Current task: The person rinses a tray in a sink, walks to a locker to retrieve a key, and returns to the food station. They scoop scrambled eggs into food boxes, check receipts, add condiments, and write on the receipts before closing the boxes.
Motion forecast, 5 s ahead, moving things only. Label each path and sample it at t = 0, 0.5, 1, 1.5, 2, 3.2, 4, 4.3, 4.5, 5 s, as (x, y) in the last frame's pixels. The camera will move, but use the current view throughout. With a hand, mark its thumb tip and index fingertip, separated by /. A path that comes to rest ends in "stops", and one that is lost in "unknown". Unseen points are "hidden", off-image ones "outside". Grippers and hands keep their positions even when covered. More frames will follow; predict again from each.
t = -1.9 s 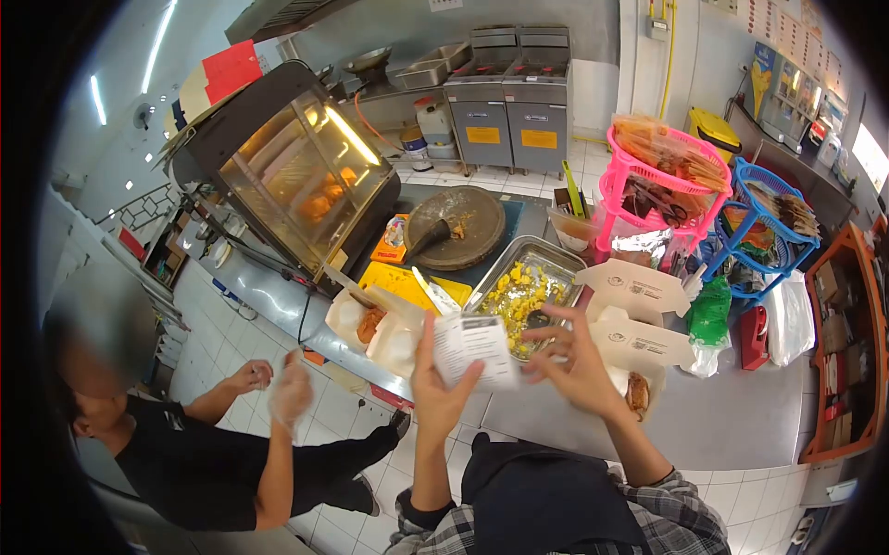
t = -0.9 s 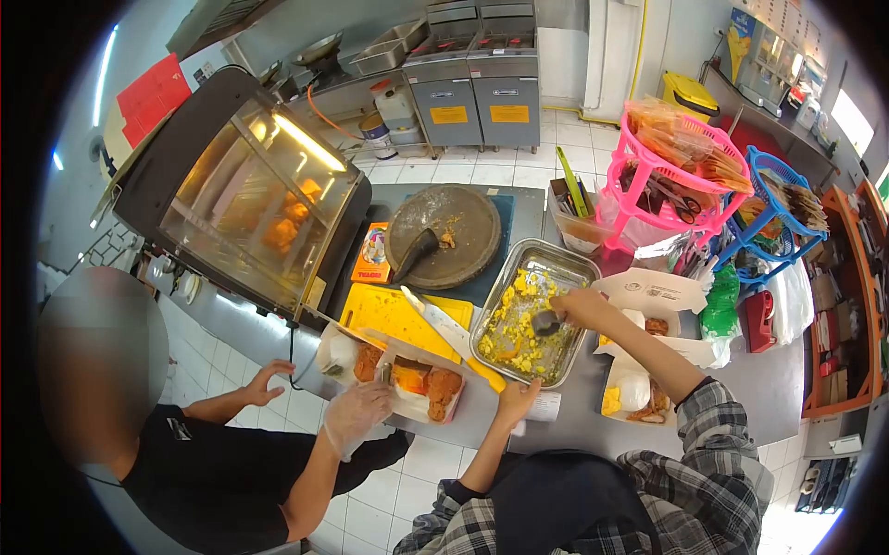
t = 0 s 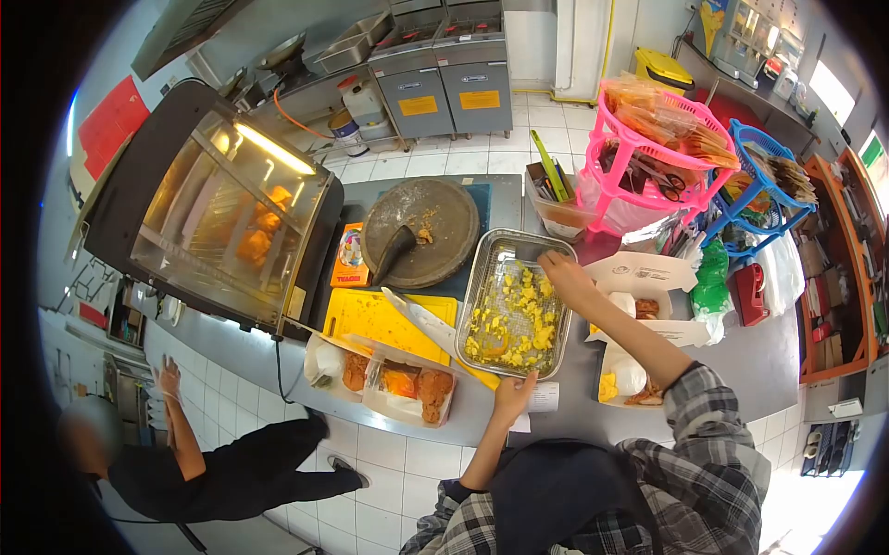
small metal scoop: (550, 264) (560, 272) (539, 360) (539, 345) (423, 371) (406, 401) (496, 293) (536, 332) (520, 268) (522, 342)
left hand: (534, 369)/(531, 379) (535, 369)/(536, 374) (532, 367)/(534, 382) (532, 359)/(544, 371) (533, 369)/(543, 372) (539, 379)/(550, 382) (532, 366)/(530, 379) stops
right hand: (549, 278)/(543, 267) (563, 287)/(558, 275) (548, 385)/(543, 370) (565, 324)/(552, 325) (465, 368)/(450, 361) (438, 418)/(420, 407) (535, 307)/(521, 294) (562, 336)/(548, 332) (554, 288)/(536, 278) (556, 344)/(537, 334)

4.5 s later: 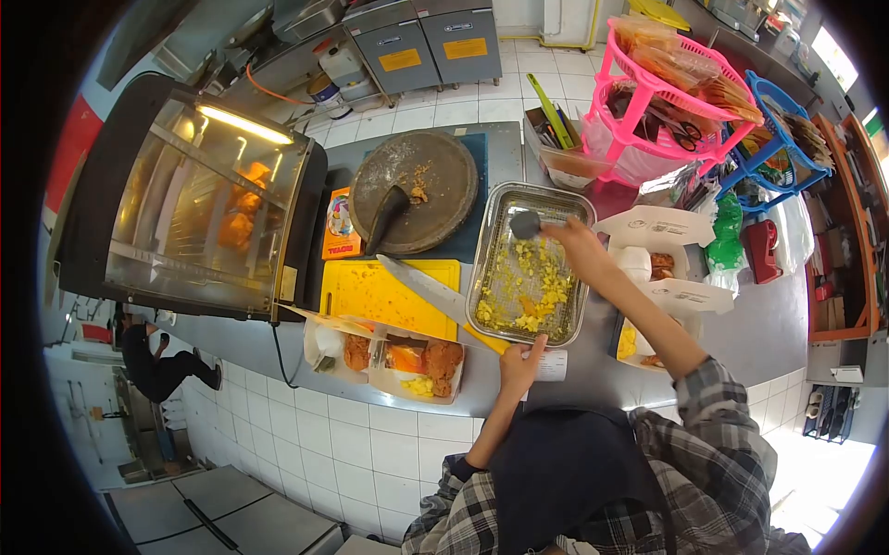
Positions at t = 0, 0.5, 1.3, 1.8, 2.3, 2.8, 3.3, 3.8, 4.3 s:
small metal scoop: (526, 225) (533, 305) (552, 260) (522, 275) (520, 278) (549, 288) (551, 272) (548, 317) (548, 320)
right hand: (565, 245)/(546, 235) (571, 307)/(550, 298) (585, 292)/(567, 278) (566, 282)/(545, 272) (559, 295)/(535, 289) (579, 305)/(566, 293) (578, 303)/(564, 284) (572, 337)/(564, 323) (584, 328)/(569, 318)

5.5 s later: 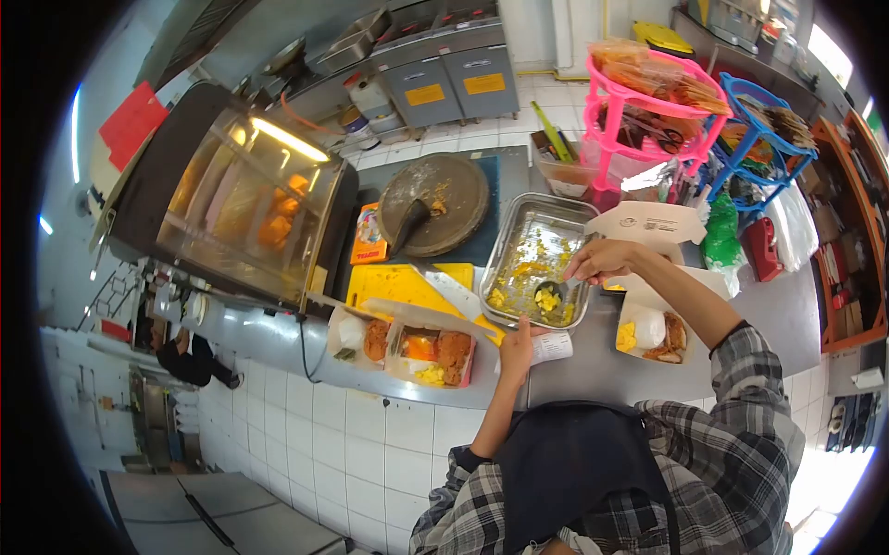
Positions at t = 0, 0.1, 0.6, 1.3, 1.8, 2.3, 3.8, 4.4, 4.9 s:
white paper receipts: (549, 347) (552, 347) (549, 366) (553, 376) (712, 348) (728, 350) (732, 344) stops
small metal scoop: (550, 296) (537, 291) (433, 359) (550, 275) (570, 254) stops
brown sauce packet: hidden hidden hidden hidden hidden hidden hidden (751, 86) (657, 244)
brown sauce packet: hidden hidden hidden hidden hidden hidden hidden (764, 93) (659, 247)
left hand: (525, 312)/(545, 326) (529, 316)/(549, 327) (538, 358)/(550, 351) (555, 370)/(559, 357) (714, 368)/(725, 349) (728, 344)/(733, 317) (738, 344)/(735, 313) stops
right hand: (578, 279)/(566, 279) (568, 275)/(557, 273) (458, 372)/(443, 364) (563, 303)/(562, 285) (713, 368)/(731, 331) (737, 373)/(752, 345) (770, 115)/(772, 91) (777, 77)/(778, 69) (687, 220)/(686, 200)

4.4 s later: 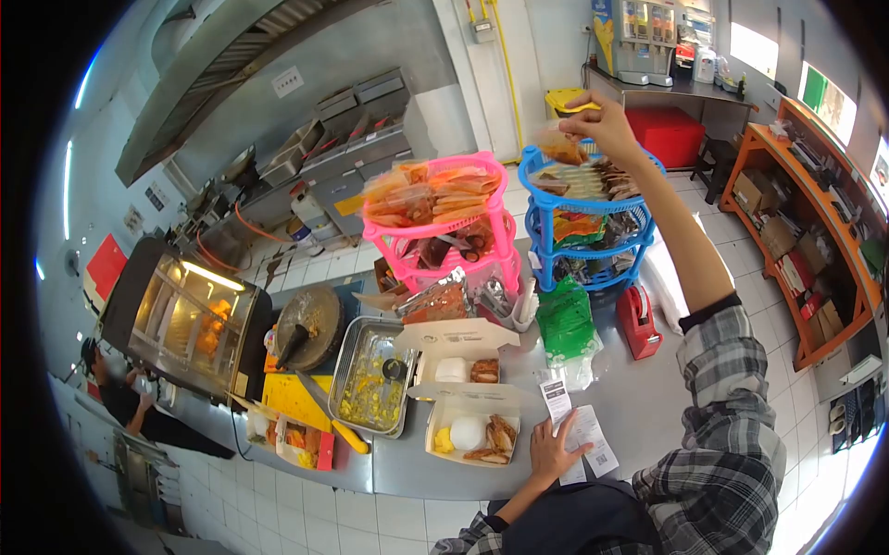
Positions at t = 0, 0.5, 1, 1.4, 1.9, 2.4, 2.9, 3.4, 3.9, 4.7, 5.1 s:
brown sauce packet: (560, 146) (453, 356) (442, 366) (458, 367) (458, 367) (458, 367) (458, 367) (458, 367) hidden hidden hidden
brown sauce packet: (567, 150) (456, 358) (447, 369) (468, 424) (481, 413) stops
clear packet of green condiment: hidden hidden hidden hidden hidden hidden hidden (529, 331) (458, 371) stops
clear packet of green condiment: hidden hidden hidden hidden hidden hidden hidden (539, 327) (465, 370) (492, 443) (492, 443)
left hand: (591, 439)/(574, 407) (589, 438)/(573, 407) (593, 441)/(572, 407) (586, 440)/(573, 407) (594, 442)/(579, 411) (587, 440)/(584, 426) stops
right hand: (562, 124)/(567, 111) (440, 340)/(441, 320) (439, 354)/(435, 338) (461, 403)/(454, 387) (599, 334)/(600, 330) (598, 274)/(589, 252) (608, 269)/(598, 257) (541, 314)/(541, 299) (481, 359)/(478, 354) (492, 302)/(493, 271) (471, 301)/(454, 265)

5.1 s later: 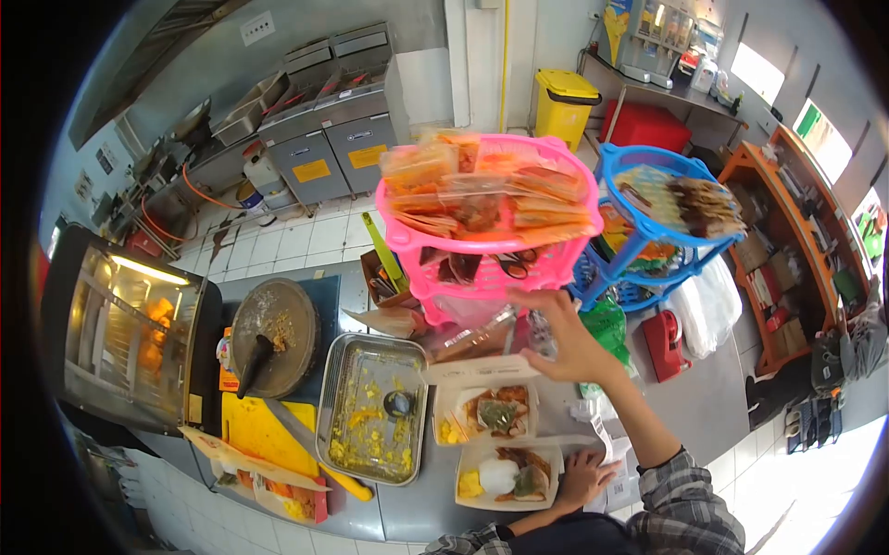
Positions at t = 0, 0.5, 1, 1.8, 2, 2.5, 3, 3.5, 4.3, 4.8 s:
white paper receipts: (615, 469) (609, 467) (608, 476) (607, 498) (507, 544) (445, 544) (649, 535) (739, 486) (834, 368) (851, 306)
left hand: (614, 469)/(620, 455) (607, 472)/(613, 461) (615, 471)/(621, 459) (606, 510)/(612, 504) (506, 549)/(508, 542) (451, 553)/(453, 545) (658, 538)/(651, 534) (747, 486)/(737, 487) (834, 377)/(836, 363) (848, 323)/(851, 287)
right hand: (535, 341)/(520, 296) (574, 321)/(588, 292) (613, 403)/(628, 377) (667, 363)/(701, 350) (589, 443)/(596, 397) (645, 454)/(664, 433) (765, 539)/(775, 537) (789, 499)/(790, 498) (825, 413)/(826, 412) (852, 316)/(855, 303)

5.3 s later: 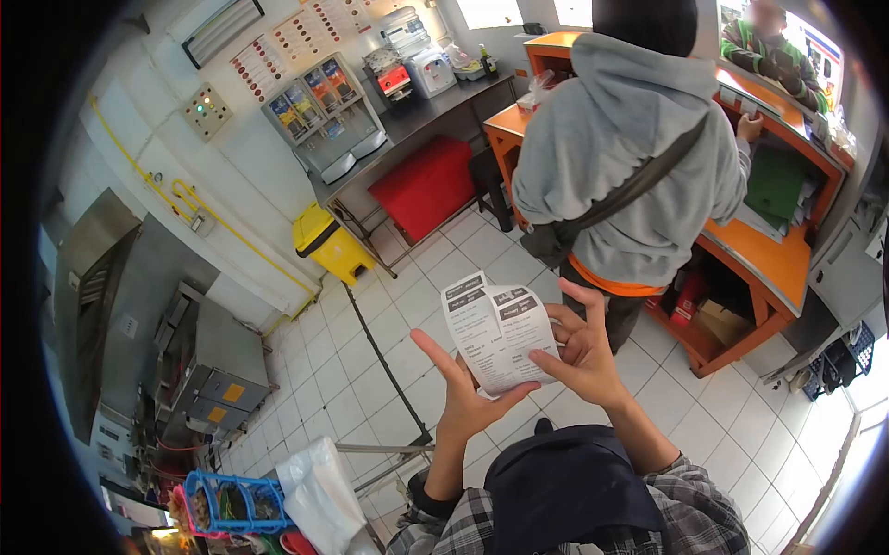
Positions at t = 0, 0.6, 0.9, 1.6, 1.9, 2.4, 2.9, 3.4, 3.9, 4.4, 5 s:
white paper receipts: (500, 334) (446, 229) (443, 188) (449, 144) (439, 129) (461, 98) (497, 77) (531, 70) (552, 72) (564, 81) (560, 112)
left hand: (532, 379)/(411, 329) (473, 267)/(384, 226) (456, 209)/(409, 174) (451, 156)/(450, 135) (441, 139)/(442, 117) (460, 100)/(462, 81) (497, 76)/(499, 63) (531, 66)/(535, 56) (557, 63)/(559, 61) (563, 74)/(566, 73) (561, 111)/(566, 113)
right hand: (539, 347)/(564, 276) (476, 239)/(496, 187) (461, 183)/(475, 148) (461, 154)/(479, 137) (448, 141)/(467, 127) (465, 119)/(482, 103) (497, 101)/(512, 88) (524, 94)/(541, 86) (551, 91)/(568, 84) (596, 100)/(612, 98) (602, 131)/(610, 130)

